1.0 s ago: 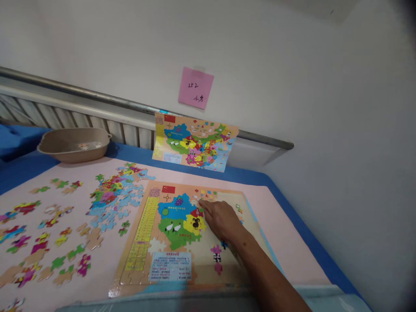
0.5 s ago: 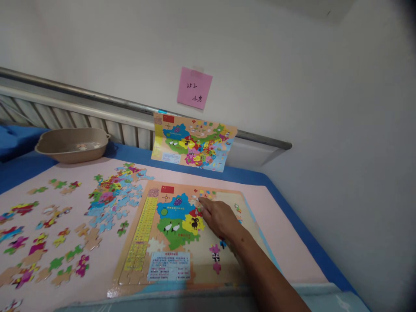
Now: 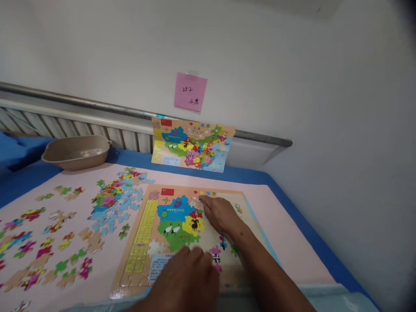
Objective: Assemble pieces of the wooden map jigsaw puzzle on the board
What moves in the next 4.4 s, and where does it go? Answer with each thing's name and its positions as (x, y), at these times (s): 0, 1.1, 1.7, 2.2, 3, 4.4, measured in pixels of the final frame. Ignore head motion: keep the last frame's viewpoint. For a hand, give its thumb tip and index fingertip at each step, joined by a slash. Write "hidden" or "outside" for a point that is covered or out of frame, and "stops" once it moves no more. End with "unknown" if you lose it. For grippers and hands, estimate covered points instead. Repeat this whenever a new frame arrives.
right hand: (205, 203)/(201, 203) (203, 206)/(201, 205) (204, 214)/(200, 212) (205, 216)/(199, 210) (206, 215)/(198, 211) (204, 210)/(199, 208)

